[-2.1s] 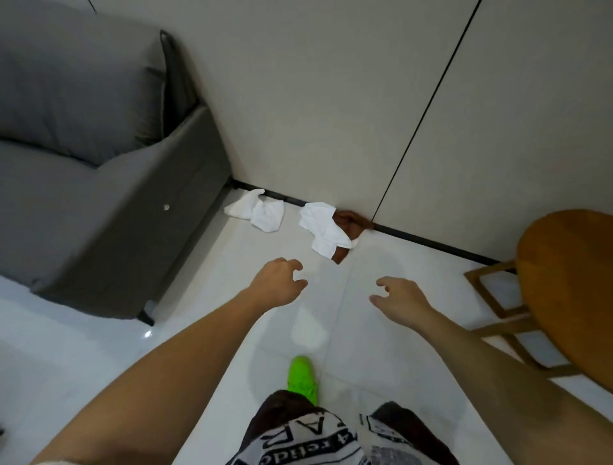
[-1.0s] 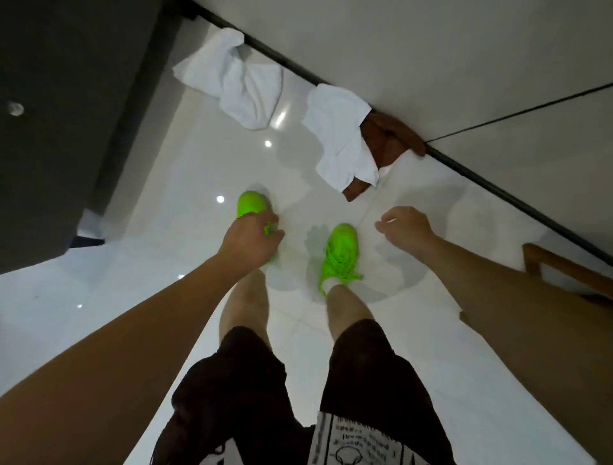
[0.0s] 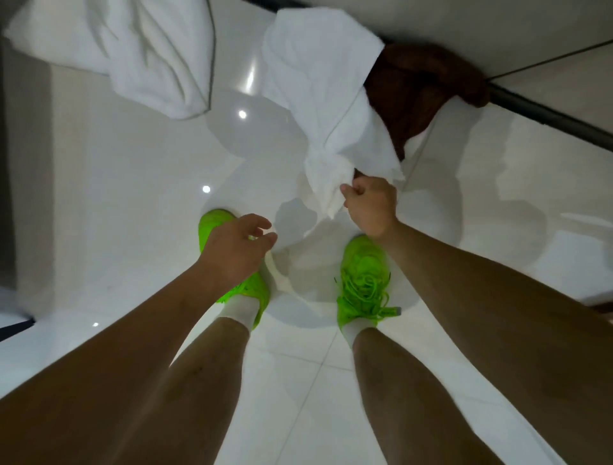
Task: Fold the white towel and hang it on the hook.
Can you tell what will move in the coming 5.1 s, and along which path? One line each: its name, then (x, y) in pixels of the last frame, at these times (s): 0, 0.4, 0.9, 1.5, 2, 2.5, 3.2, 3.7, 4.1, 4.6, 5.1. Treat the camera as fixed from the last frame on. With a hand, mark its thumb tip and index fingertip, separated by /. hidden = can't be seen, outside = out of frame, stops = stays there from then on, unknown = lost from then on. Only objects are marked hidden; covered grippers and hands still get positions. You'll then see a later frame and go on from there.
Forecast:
white towel: (333, 115) (406, 160) hidden hidden hidden hidden hidden hidden hidden hidden hidden
left hand: (273, 234)/(272, 225) (339, 268)/(321, 232) unknown
right hand: (342, 186)/(350, 207) (443, 190)/(492, 251) unknown

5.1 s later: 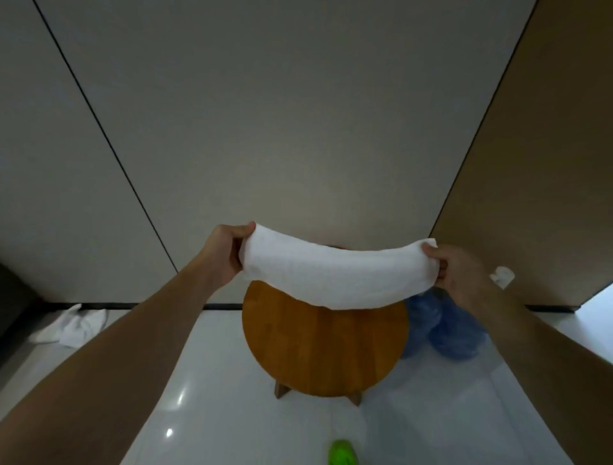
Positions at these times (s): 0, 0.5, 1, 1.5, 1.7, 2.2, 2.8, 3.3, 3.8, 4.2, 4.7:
white towel: (337, 275) (326, 343) (326, 310) (326, 318) (326, 321) (327, 321) (308, 339) outside hidden hidden hidden
left hand: (255, 229)/(262, 231) (256, 315)/(255, 320) (274, 266)/(271, 275) (285, 295)/(280, 300) (279, 329)/(270, 331) (274, 361)/(274, 371) (253, 401)/(254, 409) outside unknown
right hand: (423, 245)/(418, 250) (397, 323)/(401, 324) (374, 272)/(378, 278) (366, 297)/(370, 299) (373, 317)/(378, 318) (379, 359)/(384, 366) (370, 374)/(372, 374) (271, 443)/(265, 442) outside unknown

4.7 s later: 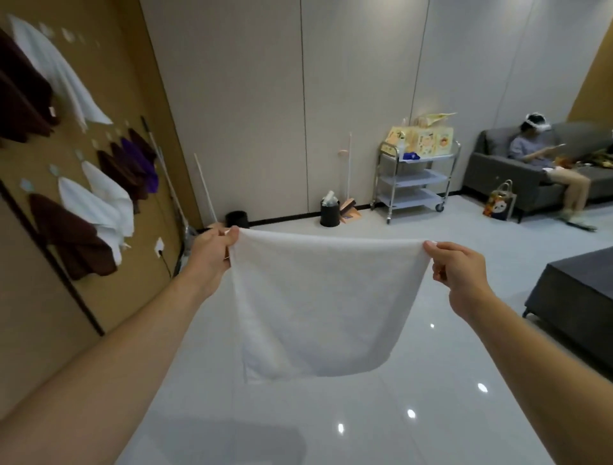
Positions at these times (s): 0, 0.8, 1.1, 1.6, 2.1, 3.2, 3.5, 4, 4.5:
white towel: (321, 302) (229, 204) (216, 188) (210, 149) (198, 139) (138, 111) (118, 96) (84, 79) (72, 79)
left hand: (238, 230)/(241, 235) (165, 143)/(184, 164) (187, 156)/(179, 157) (182, 127)/(175, 127) (168, 112)/(163, 113) (105, 86)/(114, 80) (91, 69)/(98, 63) (56, 34)/(55, 22) (46, 39)/(42, 27)
right hand: (424, 245)/(423, 249) (270, 159)/(270, 160) (235, 132)/(242, 151) (221, 124)/(227, 124) (205, 110)/(208, 110) (137, 84)/(125, 79) (122, 75)/(112, 68) (75, 37)/(66, 27) (66, 46)/(54, 34)

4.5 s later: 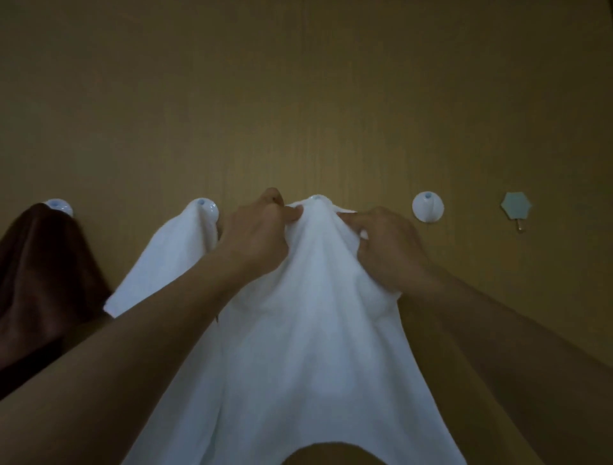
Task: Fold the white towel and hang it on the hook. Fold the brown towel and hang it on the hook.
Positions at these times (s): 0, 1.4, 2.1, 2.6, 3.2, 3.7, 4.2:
white towel: (324, 326) (333, 363) hidden hidden hidden hidden hidden
left hand: (281, 227)/(302, 202) (272, 351)/(272, 319) unknown
right hand: (358, 234)/(329, 212) (311, 339)/(342, 287) unknown

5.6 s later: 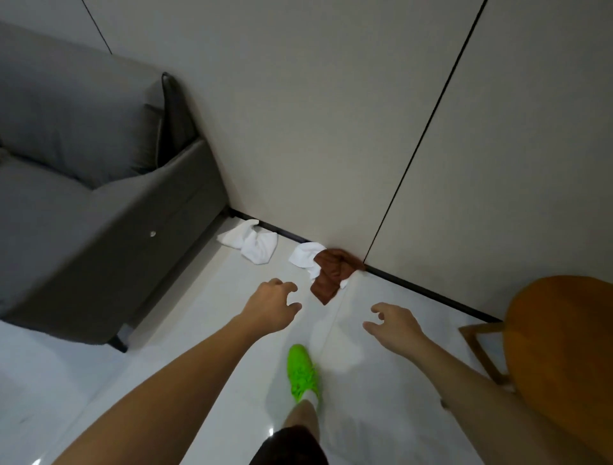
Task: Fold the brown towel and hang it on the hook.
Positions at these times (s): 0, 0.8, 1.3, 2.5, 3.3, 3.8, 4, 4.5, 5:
brown towel: (332, 272) (332, 272) (332, 272) (328, 252) (311, 132) (376, 107) (459, 139) outside outside
left hand: (300, 304)/(294, 287) (295, 275)/(289, 277) (313, 300)/(309, 302) (305, 273)/(302, 275) (305, 95)/(314, 91) outside outside outside outside
right hand: (362, 323)/(372, 308) (338, 272)/(345, 278) (330, 288)/(332, 291) (324, 262)/(326, 260) (324, 75)/(330, 72) (442, 10)/outside outside unknown

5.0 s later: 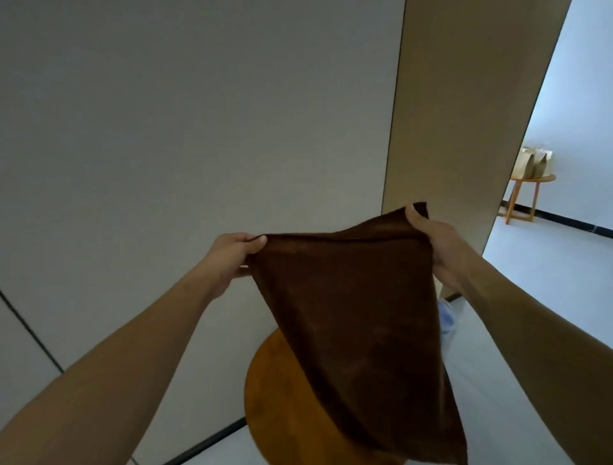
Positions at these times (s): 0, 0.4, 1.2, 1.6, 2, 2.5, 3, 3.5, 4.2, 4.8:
brown towel: (364, 331) (313, 271) (309, 249) (341, 336) (364, 381) (349, 381) (335, 380) (335, 385) (359, 415) outside
left hand: (266, 240)/(267, 246) (241, 193)/(245, 196) (263, 218)/(269, 219) (317, 328)/(312, 334) (333, 359)/(320, 370) (295, 348)/(295, 357) (290, 350)/(282, 357) (317, 446)/(313, 458) outside outside
right hand: (405, 206)/(391, 223) (358, 177)/(349, 181) (354, 209)/(350, 216) (386, 304)/(385, 313) (404, 336)/(401, 341) (369, 323)/(371, 330) (354, 327)/(358, 329) (399, 392)/(402, 389) (417, 396)/(415, 396) outside

